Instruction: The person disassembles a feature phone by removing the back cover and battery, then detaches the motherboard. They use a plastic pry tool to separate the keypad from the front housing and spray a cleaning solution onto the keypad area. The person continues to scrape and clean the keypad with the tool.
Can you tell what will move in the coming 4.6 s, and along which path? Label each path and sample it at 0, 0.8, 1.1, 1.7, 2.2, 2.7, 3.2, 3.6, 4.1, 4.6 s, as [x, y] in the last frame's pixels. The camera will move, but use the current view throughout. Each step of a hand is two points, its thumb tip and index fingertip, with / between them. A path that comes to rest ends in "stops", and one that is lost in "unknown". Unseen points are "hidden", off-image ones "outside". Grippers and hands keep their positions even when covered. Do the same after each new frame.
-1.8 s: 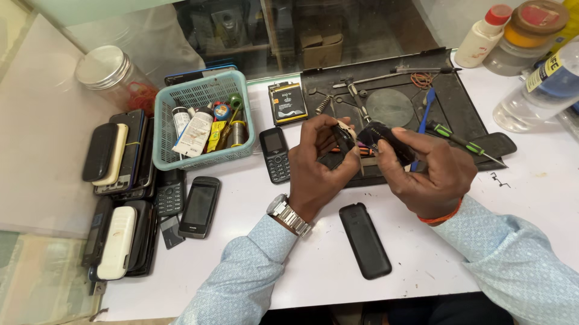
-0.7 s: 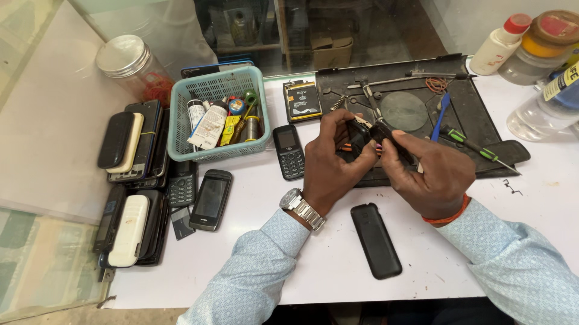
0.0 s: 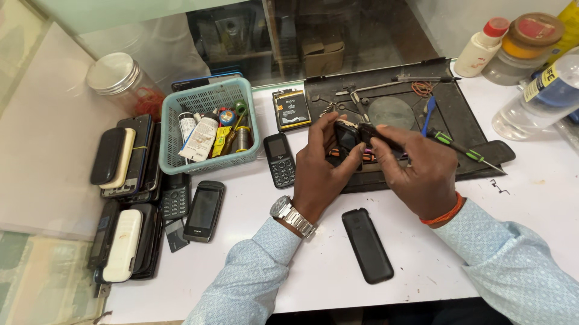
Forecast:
black keypad phone with beige inner frame: [347, 138] [349, 139] [343, 141] [339, 143] [354, 151] [354, 148] [351, 144] [351, 141] [349, 155] [349, 168]
left hand: [361, 148]/[336, 113] [361, 150]/[345, 114] [352, 148]/[342, 116] [344, 146]/[335, 117] [363, 162]/[349, 121] [363, 156]/[344, 118] [359, 150]/[340, 118] [359, 146]/[339, 116] [362, 163]/[342, 130] [353, 171]/[339, 144]
right hand: [375, 142]/[385, 128] [368, 146]/[372, 141] [361, 149]/[364, 145] [364, 160]/[368, 127] [366, 156]/[357, 137] [364, 146]/[356, 131] [359, 141]/[351, 125] [359, 138]/[351, 120] [358, 154]/[352, 137] [365, 176]/[355, 149]

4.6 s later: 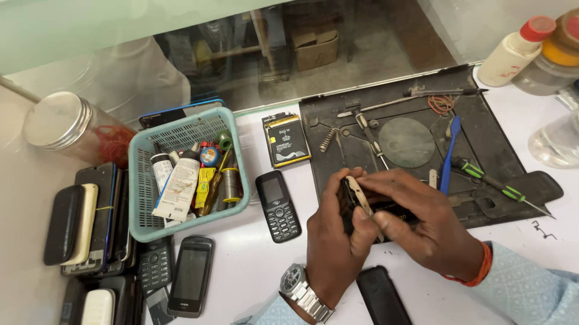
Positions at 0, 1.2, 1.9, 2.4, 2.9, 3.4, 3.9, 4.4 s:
black keypad phone with beige inner frame: [359, 203] [357, 184] [352, 180] [353, 178] [351, 177] [362, 187] [364, 189] [361, 185]
left hand: [365, 209]/[345, 172] [354, 180]/[346, 153] [357, 176]/[344, 149] [352, 175]/[345, 147] [343, 173]/[342, 146] [371, 191]/[355, 156] [373, 194]/[357, 161] [362, 188]/[351, 157]
right hand: [380, 214]/[365, 180] [361, 194]/[352, 162] [361, 189]/[353, 159] [361, 194]/[355, 158] [354, 196]/[353, 156] [372, 195]/[359, 164] [374, 189]/[364, 166] [372, 186]/[356, 163]

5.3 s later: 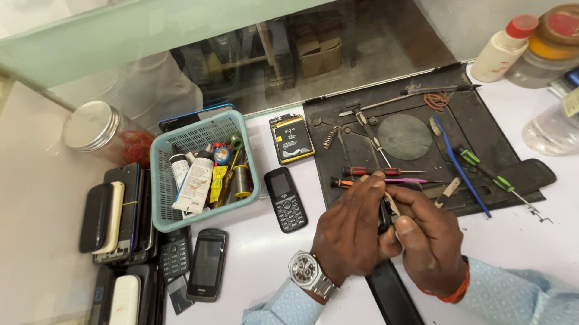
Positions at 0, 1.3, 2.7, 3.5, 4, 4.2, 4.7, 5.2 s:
black keypad phone with beige inner frame: [387, 212] [341, 204] [350, 193] [356, 191] [359, 193] [361, 193] [363, 192] [355, 191]
left hand: [395, 219]/[374, 180] [320, 180]/[339, 161] [339, 165]/[343, 157] [353, 171]/[348, 157] [360, 172]/[355, 157] [362, 173]/[354, 154] [361, 173]/[350, 151] [350, 172]/[345, 152]
right hand: [406, 217]/[391, 188] [355, 213]/[351, 179] [356, 212]/[342, 172] [358, 192]/[345, 171] [367, 189]/[351, 172] [367, 190]/[353, 171] [363, 193]/[353, 171] [356, 193]/[344, 166]

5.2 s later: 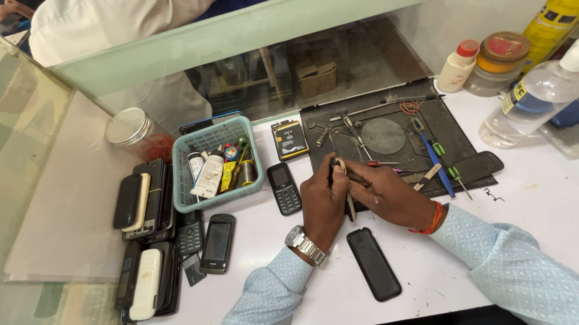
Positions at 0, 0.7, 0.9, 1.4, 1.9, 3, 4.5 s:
black keypad phone with beige inner frame: [345, 186] [345, 184] [345, 186] [347, 186] [347, 184] [349, 174] [348, 166]
left hand: [339, 169]/[335, 153] [337, 167]/[334, 155] [337, 167]/[334, 155] [339, 168]/[334, 153] [341, 168]/[333, 152] [337, 162]/[339, 144] [515, 295]/[524, 255]
right hand: [345, 187]/[335, 165] [348, 192]/[334, 164] [346, 190]/[334, 166] [346, 188]/[336, 168] [345, 187]/[341, 169] [360, 164]/[343, 158] [364, 152]/[336, 150]

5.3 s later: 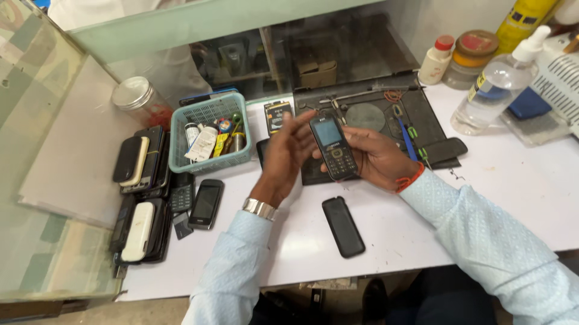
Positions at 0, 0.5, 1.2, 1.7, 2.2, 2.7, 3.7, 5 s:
black keypad phone with beige inner frame: [334, 147] [347, 153] [341, 148] [360, 169] [377, 178] [377, 177] [371, 184] [365, 183]
left hand: [288, 113]/[314, 111] [319, 126]/[346, 126] [314, 124]/[336, 119] [351, 152]/[358, 140] [365, 164]/[367, 151] [361, 160]/[365, 152] [366, 157]/[377, 153] [361, 151]/[364, 167]
right hand: [347, 133]/[321, 131] [363, 139]/[338, 146] [368, 125]/[338, 142] [357, 138]/[350, 137] [376, 133]/[368, 149] [369, 136]/[367, 150] [367, 135]/[376, 153] [361, 136]/[369, 153]

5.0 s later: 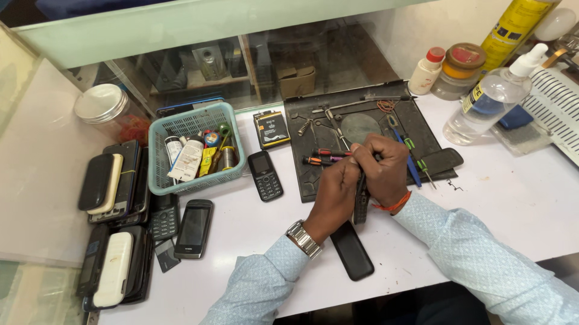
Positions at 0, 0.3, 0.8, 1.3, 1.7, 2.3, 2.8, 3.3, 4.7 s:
black keypad phone with beige inner frame: [361, 194] [360, 192] [360, 194] [362, 197] [362, 196] [361, 198] [356, 196] [356, 203] [350, 206]
left hand: [356, 162]/[358, 178] [354, 160]/[355, 180] [352, 162]/[356, 178] [356, 163]/[357, 183] [354, 163]/[357, 182] [360, 164]/[372, 178] [356, 160]/[365, 182] [355, 165]/[357, 191] [355, 168]/[360, 187]
right hand: [356, 147]/[364, 164] [357, 146]/[365, 164] [348, 149]/[361, 162] [352, 151]/[366, 171] [351, 153]/[364, 173] [344, 180]/[365, 171] [355, 212]/[354, 180] [351, 221]/[356, 190] [349, 228]/[356, 194]

